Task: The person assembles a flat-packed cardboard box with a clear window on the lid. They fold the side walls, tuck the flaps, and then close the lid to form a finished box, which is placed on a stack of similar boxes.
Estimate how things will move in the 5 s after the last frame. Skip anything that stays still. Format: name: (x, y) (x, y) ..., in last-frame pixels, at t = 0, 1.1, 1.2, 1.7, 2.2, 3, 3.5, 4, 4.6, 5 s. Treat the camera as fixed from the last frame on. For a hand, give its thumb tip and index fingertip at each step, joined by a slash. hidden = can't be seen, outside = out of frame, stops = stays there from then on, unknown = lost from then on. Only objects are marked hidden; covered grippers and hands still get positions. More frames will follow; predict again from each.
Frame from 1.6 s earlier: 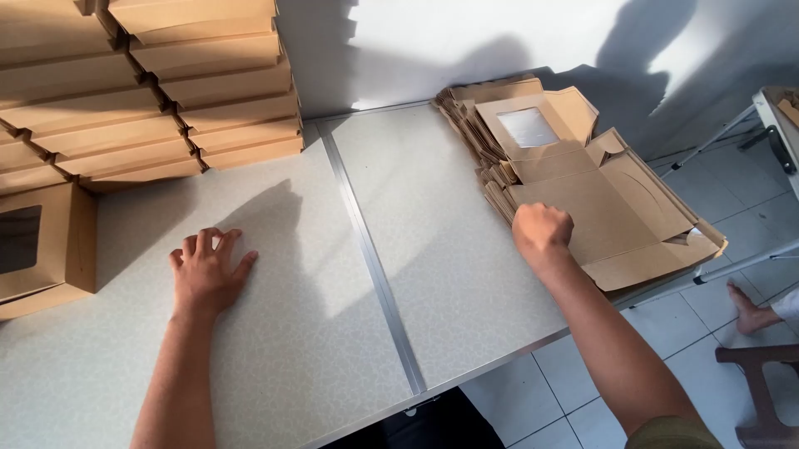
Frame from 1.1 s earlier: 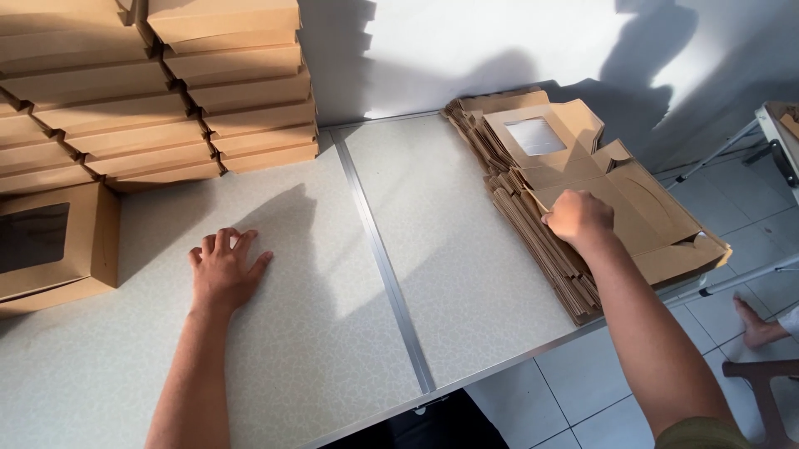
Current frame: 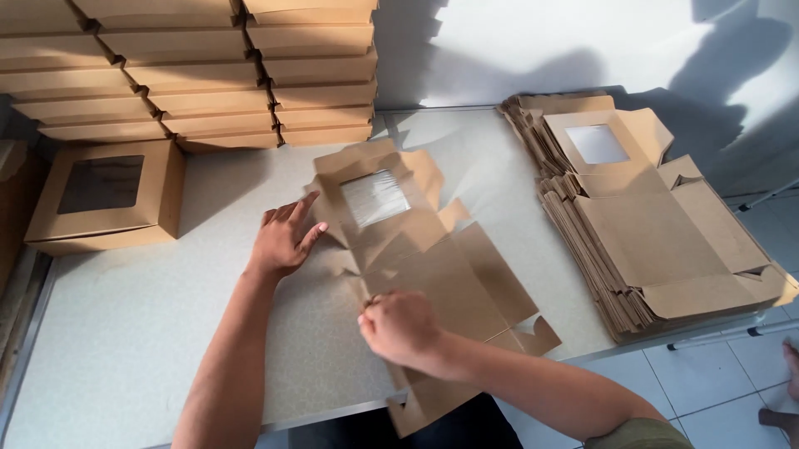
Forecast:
brown cardboard box blank with clear window: (424, 274) (386, 286) stops
left hand: (325, 225)/(315, 192) (343, 233)/(331, 226) (344, 228)/(330, 218) (343, 202)/(332, 192) (344, 202)/(329, 171) (344, 203)/(338, 182) (352, 199)/(334, 180) (356, 201)/(333, 179) (364, 199)/(349, 180) (407, 228)/(396, 194)
right hand: (368, 321)/(378, 334) (388, 204)/(378, 193) (378, 209)/(370, 195) (376, 199)/(381, 188) (379, 187)/(377, 154) (360, 180)/(355, 184) (367, 180)/(365, 178) (405, 177)/(406, 174) (430, 196)/(423, 197) (420, 221)/(419, 232)

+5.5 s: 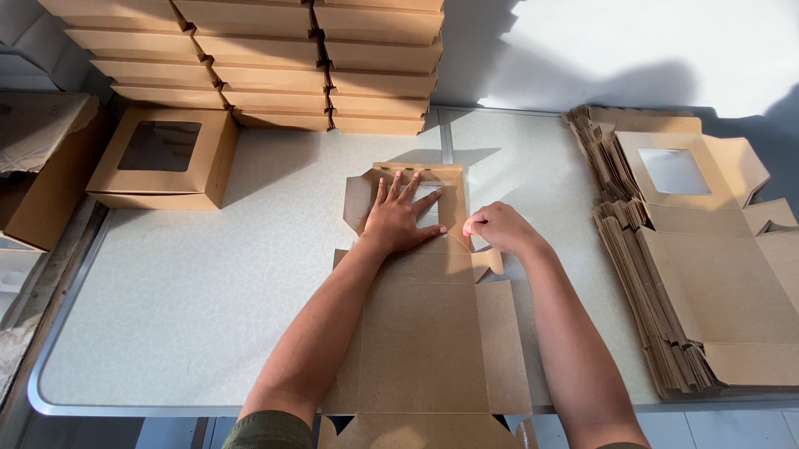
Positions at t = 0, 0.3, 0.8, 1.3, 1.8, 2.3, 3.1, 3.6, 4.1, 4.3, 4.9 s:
brown cardboard box blank with clear window: (419, 287) (419, 287) (420, 288) (421, 287) (420, 281) (420, 266) (424, 245) stops
left hand: (448, 231)/(442, 193) (448, 230)/(442, 193) (451, 228)/(441, 194) (461, 238)/(437, 194) (456, 230)/(432, 189) (464, 258)/(456, 212) (468, 268)/(460, 207) stops
right hand: (474, 228)/(466, 236) (472, 214)/(462, 220) (470, 185)/(459, 192) (475, 183)/(463, 191) (481, 240)/(473, 227) (481, 234)/(479, 223) (484, 214)/(485, 211) (480, 229)/(475, 233) (478, 212)/(472, 214) (479, 211)/(476, 214) (477, 228)/(476, 227)

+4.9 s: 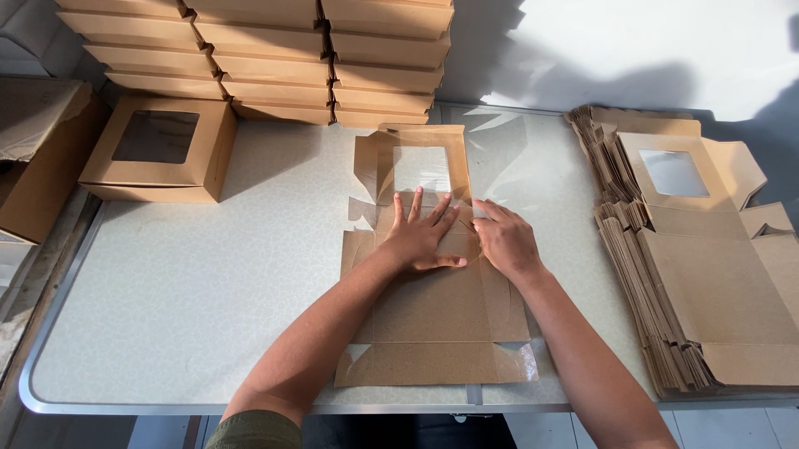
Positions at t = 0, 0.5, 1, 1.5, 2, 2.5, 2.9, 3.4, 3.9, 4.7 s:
left hand: (469, 264)/(458, 209) (469, 261)/(457, 210) (469, 266)/(456, 209) (470, 273)/(456, 210) (469, 274)/(456, 209) (469, 272)/(456, 209) (469, 273)/(456, 210) (463, 263)/(454, 202) (488, 379)/(509, 291) (467, 372)/(489, 301)
right hand: (478, 227)/(477, 226) (520, 236)/(510, 226) (468, 282)/(469, 277) (482, 332)/(500, 294) (476, 272)/(509, 270) (476, 244)/(506, 246) (483, 310)/(510, 298) (496, 366)/(478, 333) (478, 366)/(482, 372) (502, 368)/(499, 371)

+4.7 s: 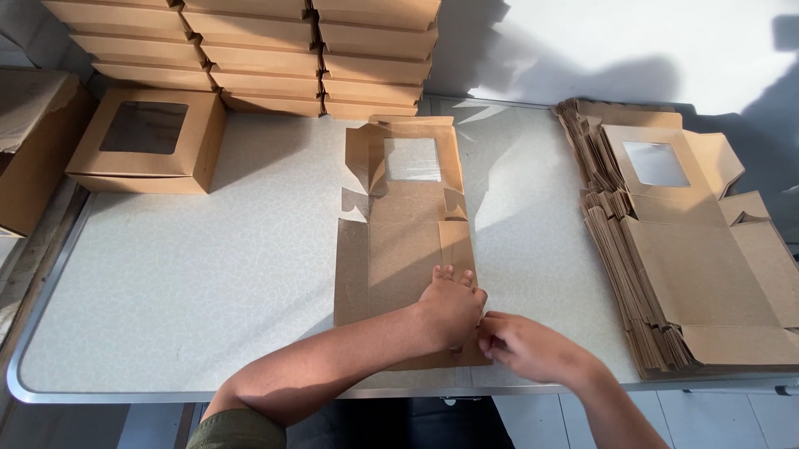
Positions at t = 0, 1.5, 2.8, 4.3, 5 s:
left hand: (457, 356)/(479, 288) (403, 196)/(388, 174) (374, 141)/(366, 136) (340, 177)/(335, 176) (376, 218)/(383, 216)
right hand: (491, 350)/(488, 354) (404, 187)/(399, 170) (404, 187)/(397, 175) (405, 189)/(400, 176) (403, 206)/(395, 181)

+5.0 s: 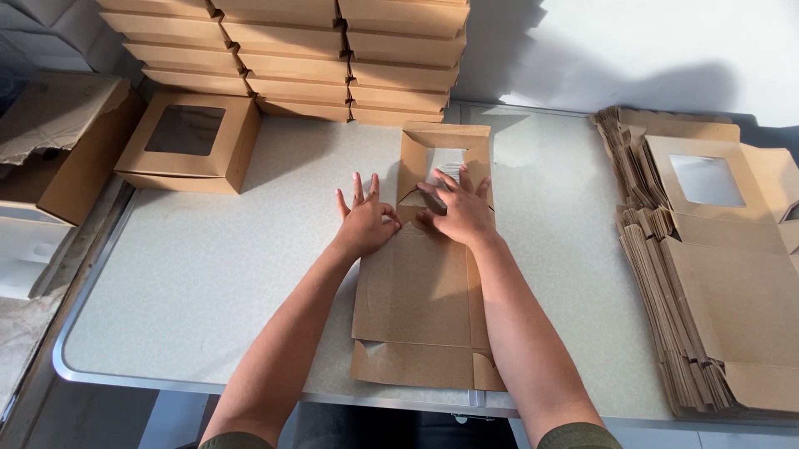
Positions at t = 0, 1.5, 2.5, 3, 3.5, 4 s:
left hand: (397, 225)/(404, 223) (404, 253)/(405, 248) (401, 259)/(403, 255) (399, 302)/(397, 299) (384, 341)/(385, 340) (357, 342)/(369, 354)
right hand: (424, 214)/(418, 188) (416, 212)/(421, 189) (410, 242)/(420, 187) (407, 242)/(420, 188) (407, 243)/(420, 189) (421, 228)/(433, 200)

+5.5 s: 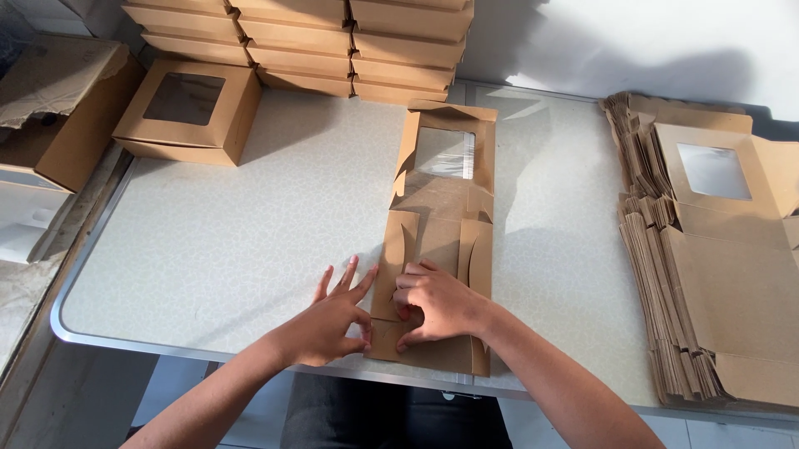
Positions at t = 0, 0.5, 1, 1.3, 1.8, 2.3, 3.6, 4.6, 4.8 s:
left hand: (371, 348)/(372, 347) (370, 343)/(373, 341) (384, 277)/(377, 271) (465, 264)/(450, 266) (473, 289)/(468, 277) (488, 290)/(486, 270) (417, 261)/(413, 262) (413, 242)/(408, 256) (412, 252)/(406, 260)
right hand: (398, 351)/(414, 317) (399, 356)/(411, 319) (436, 275)/(445, 283) (508, 255)/(504, 277) (485, 357)/(505, 367) (500, 319)/(517, 348) (473, 297)/(483, 286) (394, 292)/(409, 311) (376, 297)/(411, 300)

